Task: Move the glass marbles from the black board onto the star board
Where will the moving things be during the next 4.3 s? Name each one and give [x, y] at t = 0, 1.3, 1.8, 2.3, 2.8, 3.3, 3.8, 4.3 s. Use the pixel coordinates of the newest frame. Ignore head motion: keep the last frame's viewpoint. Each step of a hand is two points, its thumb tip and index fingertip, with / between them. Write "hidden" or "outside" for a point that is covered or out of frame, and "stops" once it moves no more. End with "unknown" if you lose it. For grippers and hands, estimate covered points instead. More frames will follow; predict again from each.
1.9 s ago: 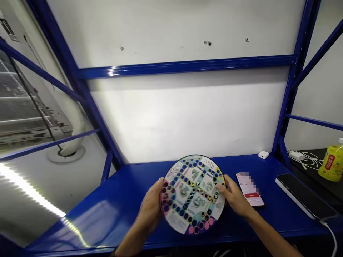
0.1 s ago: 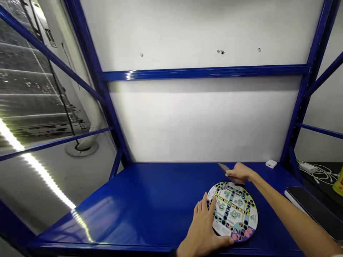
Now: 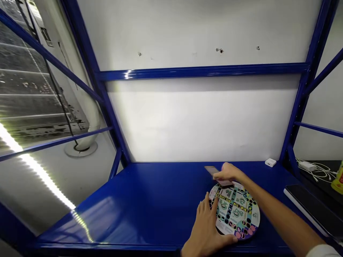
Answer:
round black lid with printed game top: [235, 209] [215, 201] [215, 201] [216, 202] [223, 203] [258, 181] [254, 179] [254, 179]
round board with colorful star: [235, 213] [215, 205] stops
smartphone with lit pink screen: [219, 176] [176, 187] stops
left hand: [234, 245]/[217, 197] [177, 198]/[169, 182] [204, 204]/[196, 189] [202, 207]/[196, 189] [201, 196]/[196, 180] [195, 203]/[197, 194] [200, 194]/[198, 193] [201, 195]/[199, 200]
right hand: [214, 179]/[222, 179] [219, 214]/[231, 189] [226, 201]/[232, 187] [228, 200]/[235, 185] [241, 183]/[239, 181] [257, 194]/[252, 191] [235, 184]/[234, 185] [238, 185]/[238, 188]

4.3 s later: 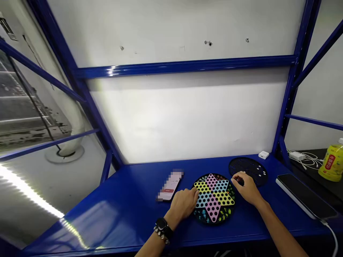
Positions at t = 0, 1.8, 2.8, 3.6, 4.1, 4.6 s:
left hand: [197, 191]/[195, 196] [225, 187]/[224, 187] [206, 178]/[205, 178] [208, 176]/[206, 180] [207, 173]/[203, 181] [203, 169]/[200, 181]
right hand: [232, 178]/[232, 181] [218, 178]/[218, 180] [239, 165]/[240, 169] [249, 159]/[249, 167] [246, 159]/[248, 168] [242, 161]/[244, 168]

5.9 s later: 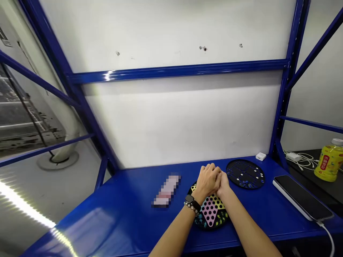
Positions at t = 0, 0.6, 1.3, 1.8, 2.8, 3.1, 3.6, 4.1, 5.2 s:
left hand: [220, 173]/[220, 174] [195, 184]/[198, 185] [217, 172]/[219, 172] [218, 179]/[213, 176] [223, 178]/[219, 183] [220, 179]/[220, 183] [219, 162]/[218, 169] [220, 164]/[219, 168] [224, 178]/[220, 181]
right hand: [215, 168]/[216, 173] [222, 168]/[223, 173] [222, 162]/[225, 170] [235, 161]/[237, 171] [226, 166]/[230, 175] [222, 170]/[226, 177] [223, 162]/[222, 174] [229, 163]/[229, 168] [231, 161]/[229, 167]

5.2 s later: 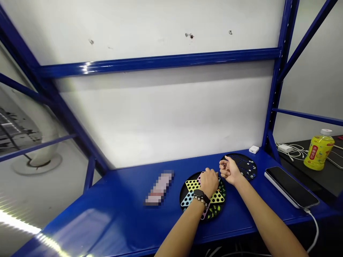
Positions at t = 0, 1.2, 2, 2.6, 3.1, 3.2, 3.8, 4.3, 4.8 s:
left hand: [217, 173]/[214, 176] [218, 175]/[214, 177] [215, 175]/[212, 173] [224, 161]/[223, 161] [220, 169]/[221, 166] [214, 172]/[214, 170] [196, 215]/[191, 207] [196, 214]/[196, 208] [194, 211]/[196, 209]
right hand: [224, 156]/[221, 162] [224, 156]/[220, 163] [224, 157]/[220, 164] [218, 158]/[217, 169] [220, 158]/[222, 165] [224, 155]/[227, 164] [226, 163]/[230, 164] stops

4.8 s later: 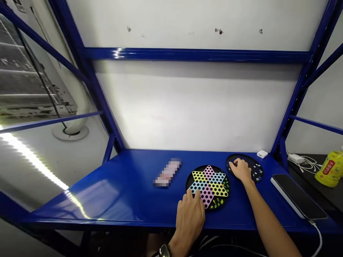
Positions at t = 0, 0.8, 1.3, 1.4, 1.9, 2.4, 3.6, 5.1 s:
bunch of teal marbles: hidden hidden hidden hidden [195, 202] hidden [229, 198] hidden
left hand: [197, 199]/[199, 199] [198, 199]/[200, 203] [199, 198]/[200, 204] [199, 198]/[200, 204] [190, 193]/[194, 201] [202, 190]/[203, 196] [204, 210]/[204, 212] [209, 187]/[210, 192]
right hand: [231, 162]/[234, 164] [230, 162]/[233, 165] [230, 162]/[232, 165] [229, 162]/[232, 165] [228, 159]/[230, 162] [201, 181]/[198, 191] [228, 185]/[222, 179] unknown

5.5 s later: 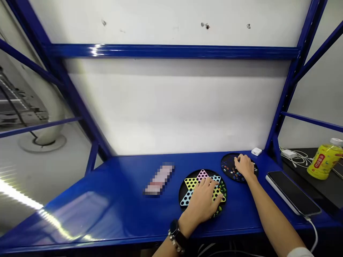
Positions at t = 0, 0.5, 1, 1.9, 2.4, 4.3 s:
left hand: [221, 194]/[219, 187] [219, 195]/[220, 199] [221, 210]/[220, 205] [216, 201]/[210, 208] [208, 156]/[207, 165] [223, 164]/[220, 167]
right hand: [236, 158]/[238, 161] [236, 157]/[238, 160] [235, 158]/[236, 162] [224, 160]/[226, 164] [214, 155]/[211, 164] [215, 158]/[213, 163]

